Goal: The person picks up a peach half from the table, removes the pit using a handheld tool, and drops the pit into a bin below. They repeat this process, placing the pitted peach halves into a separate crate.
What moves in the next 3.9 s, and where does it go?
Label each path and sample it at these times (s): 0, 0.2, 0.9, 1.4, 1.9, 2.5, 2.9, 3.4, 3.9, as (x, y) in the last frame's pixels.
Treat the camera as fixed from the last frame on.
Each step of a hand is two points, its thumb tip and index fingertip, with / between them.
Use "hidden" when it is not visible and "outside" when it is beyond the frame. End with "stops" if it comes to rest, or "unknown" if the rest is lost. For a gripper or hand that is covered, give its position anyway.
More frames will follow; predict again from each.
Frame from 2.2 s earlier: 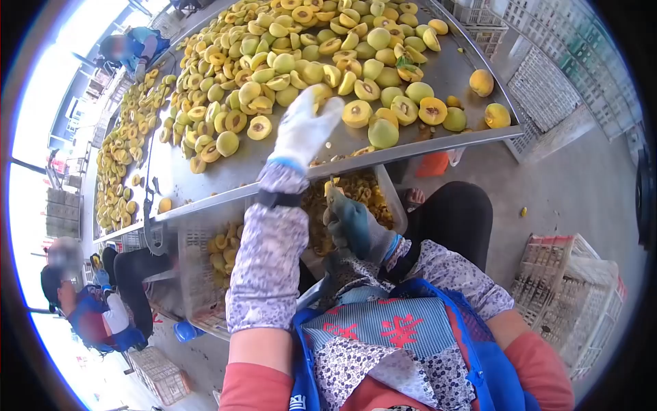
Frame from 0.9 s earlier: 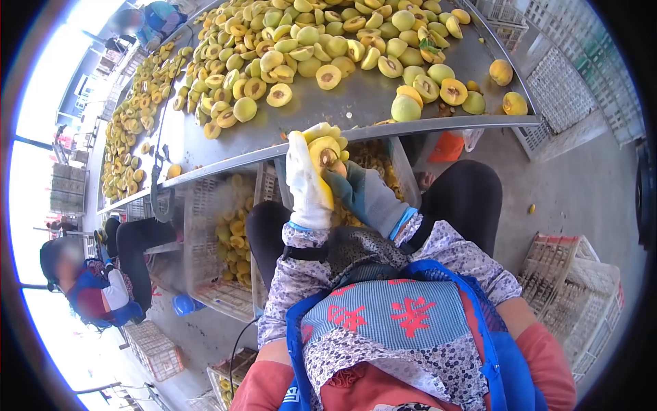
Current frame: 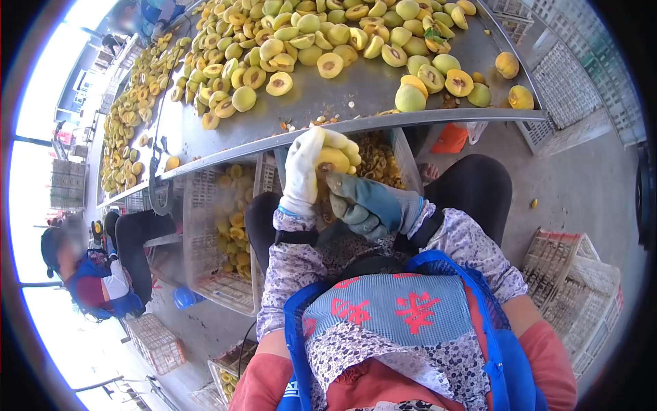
pitting tool with wooden handle: (331, 176) (325, 175) (331, 159) (342, 136) (333, 151) (332, 161) (328, 171) (328, 177) (320, 189)
yellow peach half: (279, 84) (279, 84) (279, 84) (294, 91) (317, 145) (321, 150) (322, 157) (325, 163) (249, 165)
left hand: (319, 130)/(345, 145) (304, 127)/(329, 134) (220, 122)/(210, 119) (298, 92)/(290, 79) (298, 127)/(311, 117) (295, 130)/(317, 124) (291, 134)/(313, 129) (300, 127)/(326, 136) (213, 149)/(235, 138)
right hand: (330, 179)/(347, 211) (322, 183)/(330, 212) (330, 163)/(335, 194) (335, 145)/(330, 150) (324, 163)/(328, 161) (322, 174)/(327, 173) (325, 179)/(321, 194) (327, 178)/(324, 198) (320, 192)/(333, 220)

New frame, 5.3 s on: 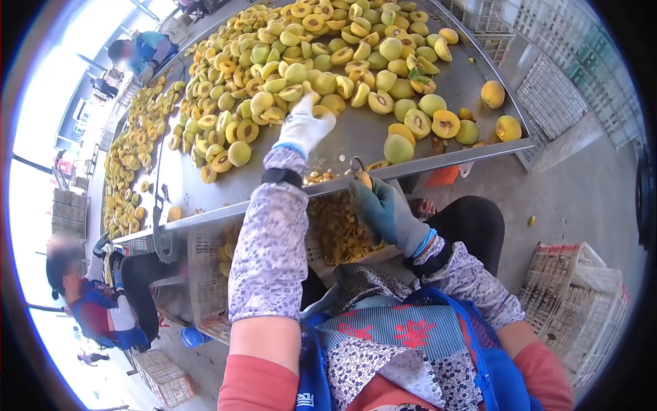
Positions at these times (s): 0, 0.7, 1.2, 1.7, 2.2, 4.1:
pitting tool with wooden handle: (361, 176) (339, 193) (334, 199) (337, 200) (330, 208) (336, 231)
yellow peach half: (320, 112) (316, 184) (323, 192) (317, 197) (321, 201) (227, 235)
left hand: (333, 115)/(314, 97) (302, 167)/(314, 153) (314, 180)/(317, 166) (291, 180)/(314, 164) (306, 183)/(323, 177) (209, 216)/(209, 208)
right hand: (353, 185)/(352, 198) (332, 208)/(333, 201) (325, 211)/(324, 207) (330, 212)/(327, 215) (328, 221)/(331, 207) (334, 242)/(340, 236)

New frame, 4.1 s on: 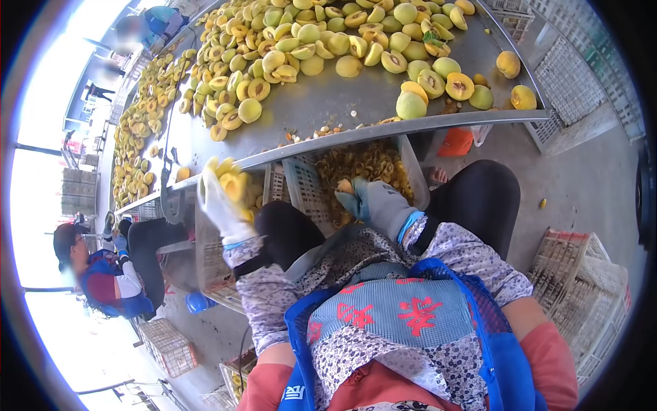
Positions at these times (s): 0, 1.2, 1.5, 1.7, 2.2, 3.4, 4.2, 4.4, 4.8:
pitting tool with wooden handle: (345, 186) (344, 152) (346, 159) (347, 165) (335, 178) (362, 144) (350, 157) (351, 161) (339, 175)
greenish peach half: (411, 106) (334, 137) (343, 143) (347, 149) (329, 151) hidden hidden hidden hidden
orange-yellow peach half: (415, 89) (415, 89) (415, 89) (415, 89) (415, 89) (353, 121) (357, 144) (357, 148) (333, 148)
left hand: (215, 167)/(216, 160) (333, 133)/(332, 118) (337, 126)/(346, 120) (333, 120)/(360, 135) (309, 118)/(340, 130) (337, 120)/(343, 97) (339, 115)/(355, 118) (352, 117)/(366, 128) (309, 116)/(323, 118)
right hand: (343, 197)/(349, 192) (336, 159)/(334, 162) (339, 161)/(332, 175) (341, 170)/(341, 186) (343, 186)/(354, 219) (355, 157)/(355, 160) (354, 158)/(358, 197) (354, 161)/(368, 201) (345, 191)/(358, 220)

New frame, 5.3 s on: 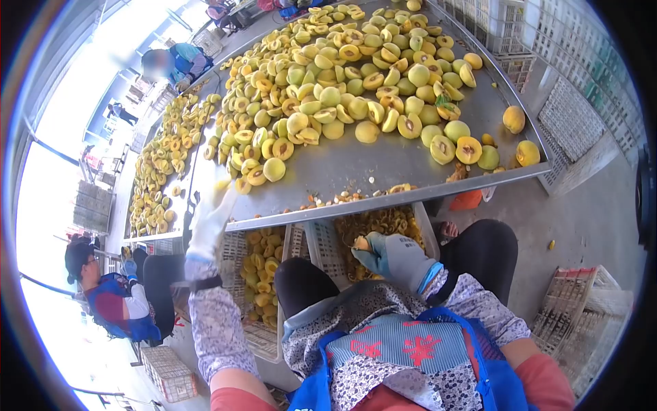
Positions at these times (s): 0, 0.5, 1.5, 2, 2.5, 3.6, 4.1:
pitting tool with wooden handle: (361, 244) (402, 192) (396, 192) (372, 204) (365, 265) (350, 269) (338, 263)
yellow-green peach half: hidden hidden (324, 137) (325, 212) (324, 256) (334, 262) (330, 248)
left hand: (242, 195)/(235, 182) (319, 70)/(300, 66) (333, 141)/(328, 121) (318, 206)/(327, 184) (324, 251)/(331, 220) (311, 251)/(324, 229) (304, 223)/(332, 222)
right hand: (360, 252)/(373, 250) (389, 200)/(392, 209) (389, 193)/(384, 212) (358, 215)/(355, 215) (350, 280)/(353, 269) (342, 282)/(337, 280) (342, 269)/(349, 293)

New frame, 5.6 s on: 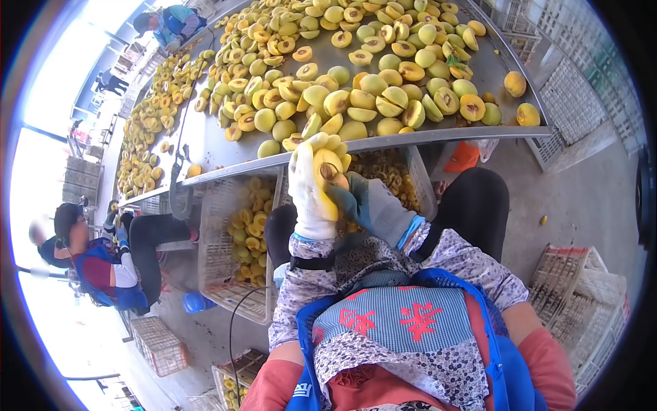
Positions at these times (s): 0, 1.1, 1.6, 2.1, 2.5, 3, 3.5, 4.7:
pitting tool with wooden handle: (336, 178) (351, 187) (356, 192) (353, 181) (357, 175) (361, 166) (340, 168) (346, 196)
yellow peach half: (327, 164) (338, 168) (337, 183) hidden hidden hidden hidden hidden
yellow peach half: hidden hidden hidden hidden hidden hidden (321, 157) (341, 178)
left hand: (338, 164)/(325, 138) (325, 149)/(338, 143) (317, 150)/(343, 165) (220, 179)/(207, 180) (328, 89)/(317, 75) (319, 103)/(299, 81) (304, 150)/(310, 132) (333, 147)/(350, 157)
right hand: (330, 191)/(335, 178) (343, 199)/(338, 202) (358, 211)/(355, 212) (354, 182)/(356, 209) (352, 180)/(353, 204) (356, 169)/(352, 190) (336, 185)/(336, 185) (332, 208)/(332, 209)

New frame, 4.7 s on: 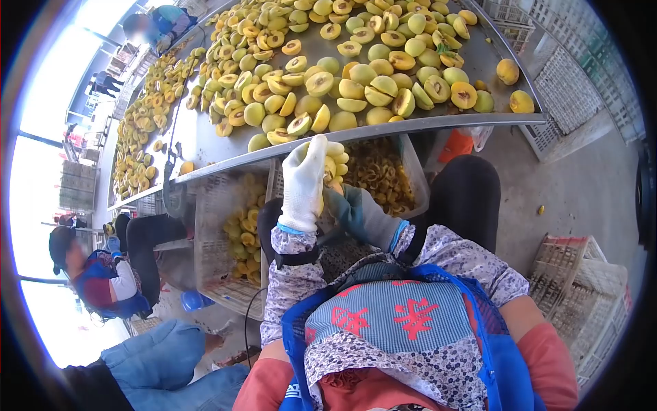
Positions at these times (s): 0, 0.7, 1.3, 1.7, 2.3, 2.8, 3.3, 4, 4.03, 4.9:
pitting tool with wooden handle: (336, 187) (338, 185) (330, 192) (329, 196) (331, 196) (332, 197) (334, 195) (346, 168) (345, 167) (341, 156)
yellow peach half: (328, 169) (334, 166) (335, 178) (337, 183) (335, 183) (333, 184) (338, 181) hidden hidden hidden
yellow-green peach half: (299, 124) (299, 124) (299, 124) (299, 124) (299, 124) (299, 124) (299, 124) (299, 124) (299, 124) (318, 151)
left hand: (320, 136)/(338, 147) (317, 137)/(341, 145) (331, 150)/(348, 169) (331, 155)/(348, 173) (321, 152)/(344, 169) (312, 151)/(335, 163) (318, 148)/(340, 159) (220, 157)/(214, 157) (231, 145)/(226, 145) (318, 136)/(311, 119)
right hand: (321, 199)/(322, 200) (328, 197)/(321, 205) (330, 194)/(346, 223) (328, 199)/(343, 230) (331, 199)/(346, 230) (331, 202)/(341, 231) (335, 194)/(344, 229) (345, 170)/(347, 200) (344, 170)/(346, 199) (337, 169)/(336, 170)

